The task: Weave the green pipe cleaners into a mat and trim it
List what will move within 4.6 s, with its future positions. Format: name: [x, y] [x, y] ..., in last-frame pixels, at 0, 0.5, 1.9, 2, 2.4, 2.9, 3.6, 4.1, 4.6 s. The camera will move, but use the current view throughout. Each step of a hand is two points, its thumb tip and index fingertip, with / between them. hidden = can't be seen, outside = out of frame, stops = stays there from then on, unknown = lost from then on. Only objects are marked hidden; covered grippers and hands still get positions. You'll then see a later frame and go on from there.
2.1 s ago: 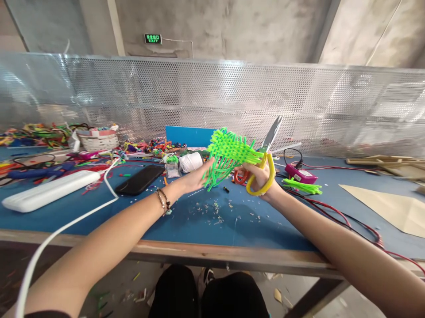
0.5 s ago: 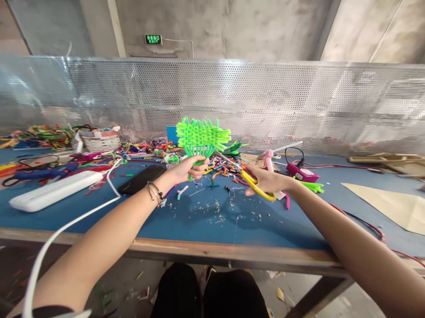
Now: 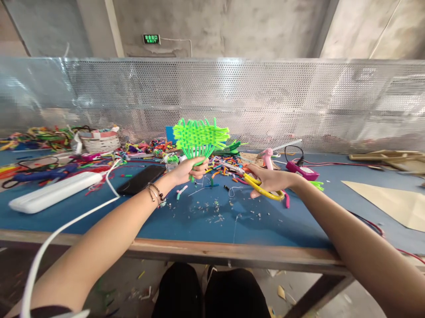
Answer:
green woven pipe cleaner mat: [199, 137] [216, 150] [213, 148] [215, 148] [215, 150] [216, 150] [219, 152] [224, 156] [224, 156]
left hand: [206, 158]/[200, 167] [216, 177]/[214, 180] [214, 169]/[211, 177] [215, 169]/[212, 178] [216, 173]/[208, 180] [217, 173]/[205, 180] [217, 176]/[204, 182] [221, 184]/[206, 189] [221, 186]/[206, 189]
right hand: [246, 200]/[237, 174] [244, 200]/[237, 181] [241, 196]/[235, 178] [240, 195]/[235, 178] [238, 191]/[240, 184] [239, 187]/[251, 187] [240, 193]/[242, 184] [234, 197]/[249, 189] [233, 193]/[245, 192]

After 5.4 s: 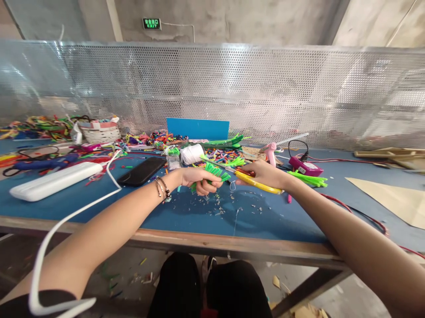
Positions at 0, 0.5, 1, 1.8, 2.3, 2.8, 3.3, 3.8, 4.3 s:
green woven pipe cleaner mat: [216, 170] [216, 170] [216, 170] [216, 170] [216, 170] [216, 170] [208, 179] [206, 151] [206, 149]
scissors with yellow and red handles: [244, 178] [247, 177] [248, 181] [249, 182] [249, 182] [250, 172] [255, 162] [254, 160] [251, 171]
bunch of green pipe cleaner ends: [209, 176] [204, 164] [167, 148] [120, 168] stops
left hand: [224, 182]/[207, 184] [216, 159]/[205, 169] [173, 154]/[159, 152] [186, 146]/[183, 147] unknown
right hand: [233, 183]/[250, 184] [242, 176]/[252, 178] [241, 182]/[250, 182] [243, 182]/[249, 183] [243, 181]/[248, 176] [246, 170]/[252, 167] [248, 159]/[257, 161] [243, 162]/[245, 159] [238, 179]/[241, 170]

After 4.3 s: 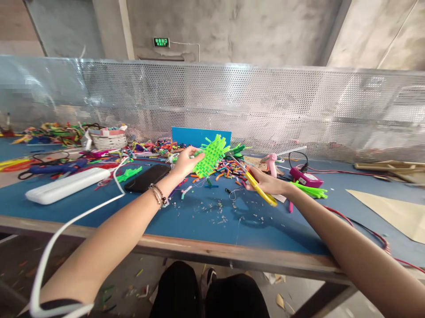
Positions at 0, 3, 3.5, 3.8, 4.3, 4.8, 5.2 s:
green woven pipe cleaner mat: [210, 158] [218, 165] [218, 165] [219, 168] [223, 178] [233, 159] [224, 156]
scissors with yellow and red handles: [252, 180] hidden [252, 173] [254, 170] [257, 165] [264, 164] [255, 168]
left hand: [203, 155]/[199, 154] [213, 162]/[209, 160] [213, 161]/[208, 160] [214, 163]/[209, 161] [218, 172]/[218, 168] [222, 165]/[227, 160] [227, 171]/[227, 171]

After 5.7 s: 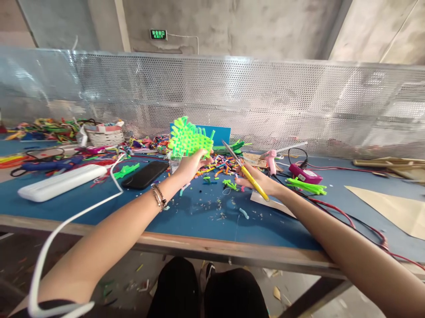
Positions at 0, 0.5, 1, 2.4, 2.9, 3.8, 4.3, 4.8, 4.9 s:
green woven pipe cleaner mat: [190, 140] [202, 146] [203, 148] [206, 152] [208, 155] [212, 152] [212, 153] [219, 160] [219, 161]
left hand: [206, 151]/[207, 153] [217, 158]/[216, 170] [218, 159]/[216, 172] [222, 162]/[221, 174] [225, 168]/[227, 180] [215, 150]/[216, 152] [213, 152]/[214, 155] [224, 160]/[226, 166] [223, 160]/[227, 167]
right hand: [232, 183]/[240, 178] [232, 182]/[238, 183] [234, 176]/[246, 186] [234, 177]/[244, 185] [233, 175]/[242, 186] [233, 171]/[249, 186] [233, 176]/[242, 182] [232, 174]/[242, 182] [233, 172]/[244, 183]

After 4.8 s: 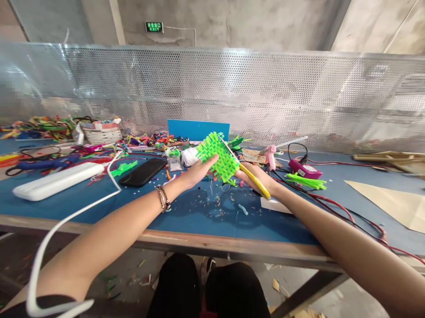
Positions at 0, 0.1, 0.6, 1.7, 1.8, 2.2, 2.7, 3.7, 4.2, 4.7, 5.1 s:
green woven pipe cleaner mat: [218, 156] [218, 157] [218, 156] [220, 159] [220, 159] [218, 156] [214, 155] [219, 191] [220, 165] [213, 155] [213, 154]
scissors with yellow and red handles: [246, 172] [247, 173] [246, 172] [248, 172] [248, 172] [250, 172] [254, 164] [246, 188] stops
left hand: [223, 156]/[225, 162] [222, 156]/[226, 163] [221, 155]/[227, 164] [223, 160]/[226, 170] [223, 161]/[225, 170] [220, 160]/[221, 170] [218, 158]/[215, 161] [223, 197]/[229, 189] [217, 153]/[225, 168] [231, 166]/[229, 177] [229, 165]/[227, 173]
right hand: [231, 170]/[241, 178] [232, 168]/[244, 179] [232, 167]/[246, 180] [236, 164]/[248, 181] [236, 164]/[248, 182] [233, 164]/[251, 184] [240, 157]/[250, 170] [241, 179]/[238, 175] [242, 162]/[248, 163] [236, 168]/[240, 169] [236, 169]/[231, 170]

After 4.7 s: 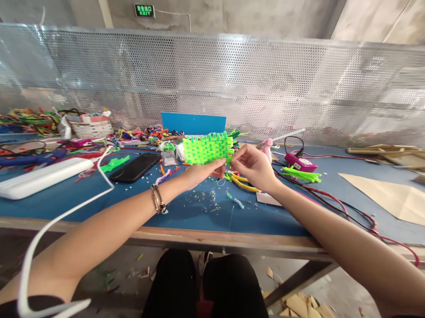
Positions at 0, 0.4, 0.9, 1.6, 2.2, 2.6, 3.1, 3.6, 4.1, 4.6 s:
green woven pipe cleaner mat: [207, 148] [207, 147] [210, 148] [212, 150] [212, 148] [213, 142] [207, 147] [214, 151] [218, 155] [215, 144]
left hand: [226, 160]/[224, 171] [224, 159]/[222, 167] [222, 156]/[221, 168] [227, 160]/[221, 166] [228, 159]/[222, 167] [228, 158]/[223, 162] [228, 159]/[223, 166] [227, 162]/[220, 176] [230, 165]/[221, 177] [231, 161]/[226, 169]
right hand: [231, 162]/[236, 163] [231, 163]/[226, 164] [236, 161]/[230, 164] [232, 161]/[233, 165] [232, 161]/[240, 152] [232, 165]/[232, 159] [229, 165]/[231, 160] [224, 169]/[228, 160] [223, 170]/[223, 162] [232, 169]/[230, 163]

